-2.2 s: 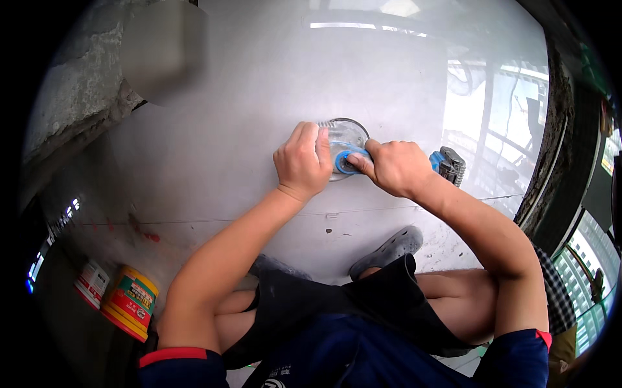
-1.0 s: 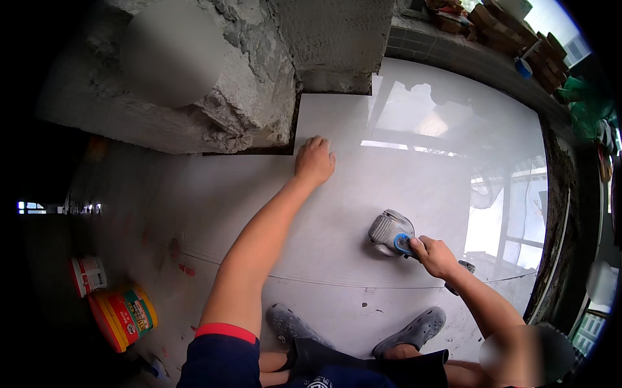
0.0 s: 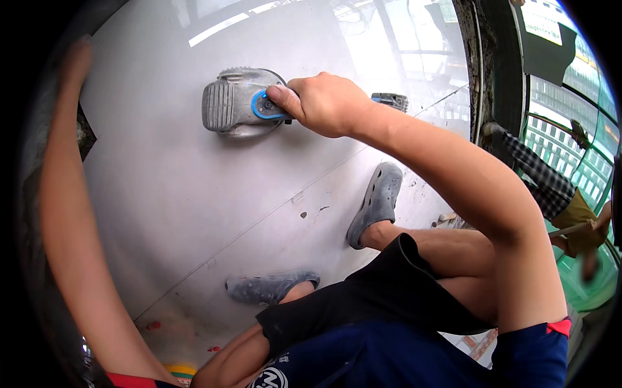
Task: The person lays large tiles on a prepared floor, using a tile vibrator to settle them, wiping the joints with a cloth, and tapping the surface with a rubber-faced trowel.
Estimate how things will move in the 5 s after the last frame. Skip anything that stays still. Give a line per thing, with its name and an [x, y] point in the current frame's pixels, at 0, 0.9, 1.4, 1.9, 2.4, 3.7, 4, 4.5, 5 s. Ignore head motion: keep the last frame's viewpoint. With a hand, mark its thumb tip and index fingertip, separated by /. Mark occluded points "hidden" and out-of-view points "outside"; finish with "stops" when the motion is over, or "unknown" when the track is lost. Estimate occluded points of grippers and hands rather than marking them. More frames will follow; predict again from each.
grey and blue cordless tile vibrator: [272, 104] [362, 26] [390, 6] outside outside [427, 52] [447, 67] [423, 36] [344, 68]
left hand: [87, 40]/[86, 38] [98, 47]/[81, 46] outside [262, 7]/outside [259, 8]/outside [323, 57]/[301, 27] [328, 61]/[308, 29] [332, 62]/[311, 29] [206, 187]/[176, 216]
right hand: [269, 90]/[305, 110] [370, 3]/[370, 43] outside/[394, 23] outside outside [440, 43]/[426, 72] [459, 61]/[443, 84] [433, 25]/[425, 57] [350, 54]/[368, 68]

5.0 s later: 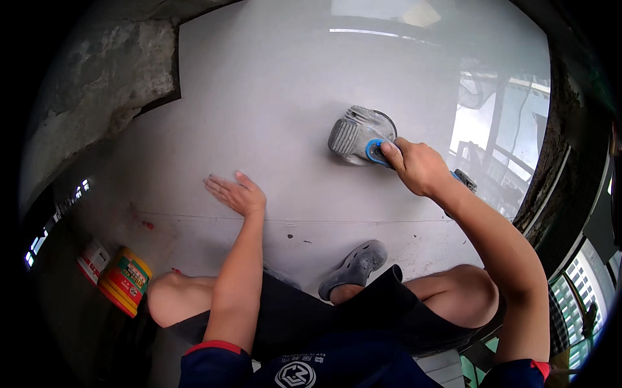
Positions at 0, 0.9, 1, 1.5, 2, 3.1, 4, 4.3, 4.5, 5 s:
grey and blue cordless tile vibrator: [379, 151] [293, 177] [284, 178] [267, 177] [218, 142] [177, 141] [160, 137] [185, 137] [202, 147] [256, 154]
left hand: [243, 172]/[213, 175] [250, 143]/[258, 149] [246, 146]/[258, 158] [234, 155]/[246, 162] [184, 174]/[165, 163] [152, 156]/[135, 158] [150, 153]/[134, 152] [156, 157]/[139, 159] [166, 172]/[147, 173] [201, 203]/[180, 198]
right hand: [386, 143]/[404, 160] [295, 168]/[326, 176] [284, 171]/[315, 178] [262, 171]/[299, 173] [213, 132]/[251, 137] [175, 135]/[193, 124] [148, 123]/[182, 129] [172, 119]/[205, 133] [189, 127]/[225, 144] [247, 135]/[294, 153]

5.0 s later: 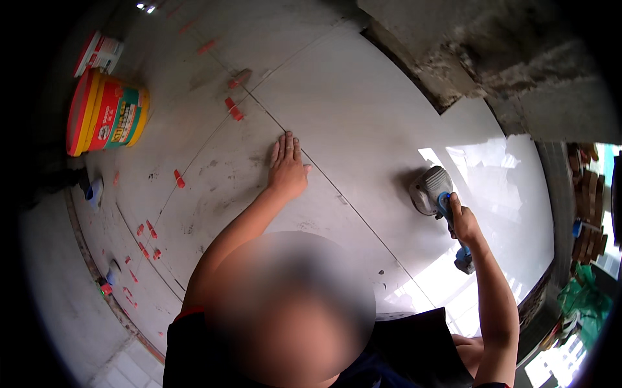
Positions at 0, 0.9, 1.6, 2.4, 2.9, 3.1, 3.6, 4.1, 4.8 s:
grey and blue cordless tile vibrator: [444, 205] [415, 223] [457, 242] [461, 240] [495, 262] stops
left hand: [311, 167]/[297, 139] [334, 189]/[316, 148] [370, 230]/[380, 173] [360, 227]/[368, 165] [343, 177]/[360, 155] [364, 189]/[381, 161] [385, 242]/[425, 206] [384, 247]/[427, 213] [386, 253]/[424, 215]
right hand: [454, 192]/[449, 223] [423, 218]/[423, 238] [464, 240]/[460, 255] [462, 240]/[454, 247] [466, 327]/[467, 327] [432, 339]/[435, 342] [425, 335]/[428, 342] [380, 372]/[380, 375] [459, 342]/[452, 342]

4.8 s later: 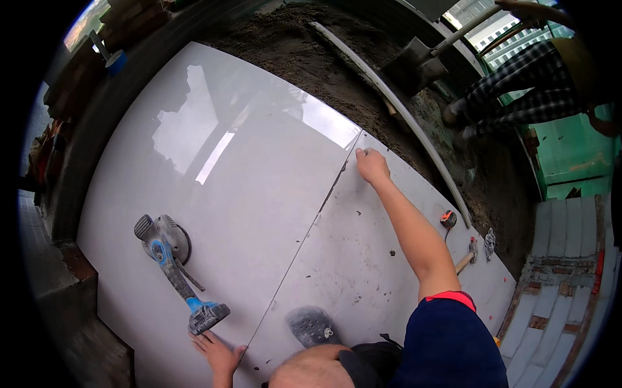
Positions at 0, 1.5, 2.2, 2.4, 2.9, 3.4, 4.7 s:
metal chisel bar: [453, 285] [453, 285] [453, 285] [453, 285] [452, 276] hidden [83, 267]
left hand: [247, 350]/[199, 330] [258, 343]/[208, 327] [250, 347]/[202, 327] [243, 348]/[198, 325] [243, 350]/[198, 326] [223, 362]/[193, 348] outside
right hand: [358, 150]/[363, 155] [376, 126]/[374, 128] [422, 165]/[426, 168] [472, 225]/[474, 229] [448, 278]/[446, 280] [466, 193]/[463, 199] [75, 278]/[79, 271]

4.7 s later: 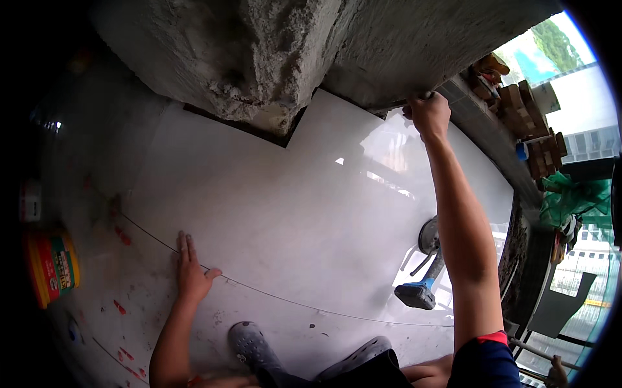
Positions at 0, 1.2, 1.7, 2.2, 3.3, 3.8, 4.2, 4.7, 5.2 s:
grey and blue cordless tile vibrator: [430, 264] [430, 264] [430, 264] [430, 264] [430, 264] [430, 264] [430, 264] [430, 264] [425, 250]
metal chisel bar: [404, 103] [412, 108] [404, 106] [406, 107] [456, 372] [397, 382] [388, 382] [411, 382] [411, 382]
right hand: [410, 96]/[411, 102] [418, 100]/[420, 109] [415, 97]/[418, 107] [415, 97]/[416, 105] [433, 387]/[427, 384] [367, 380]/[365, 377] [358, 384]/outside [407, 351]/[400, 356] [430, 244]/[422, 245]

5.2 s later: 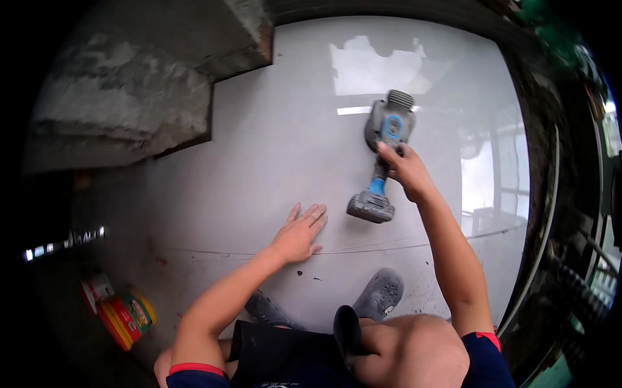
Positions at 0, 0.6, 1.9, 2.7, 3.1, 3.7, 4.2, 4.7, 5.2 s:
grey and blue cordless tile vibrator: [385, 155] [227, 251] [224, 292] stops
red rubber-faced trowel with white handle: hidden outside [173, 208] [456, 159] [414, 126] [406, 137] [428, 169] [442, 168] [438, 132]
left hand: [323, 250]/[324, 214] [266, 385]/[266, 387] [189, 289]/[183, 283] [350, 248]/[337, 190] [353, 257]/[339, 196] [352, 195]/[332, 173] [350, 199]/[333, 176] [353, 203]/[337, 178] [356, 213]/[339, 184]
right hand: [390, 146]/[392, 152] [256, 254]/[244, 238] [346, 249]/[340, 245] [468, 181]/[463, 202] [436, 169]/[434, 186] [422, 158]/[418, 179] [439, 188]/[430, 208] [450, 191]/[442, 206] [463, 177]/[453, 199]

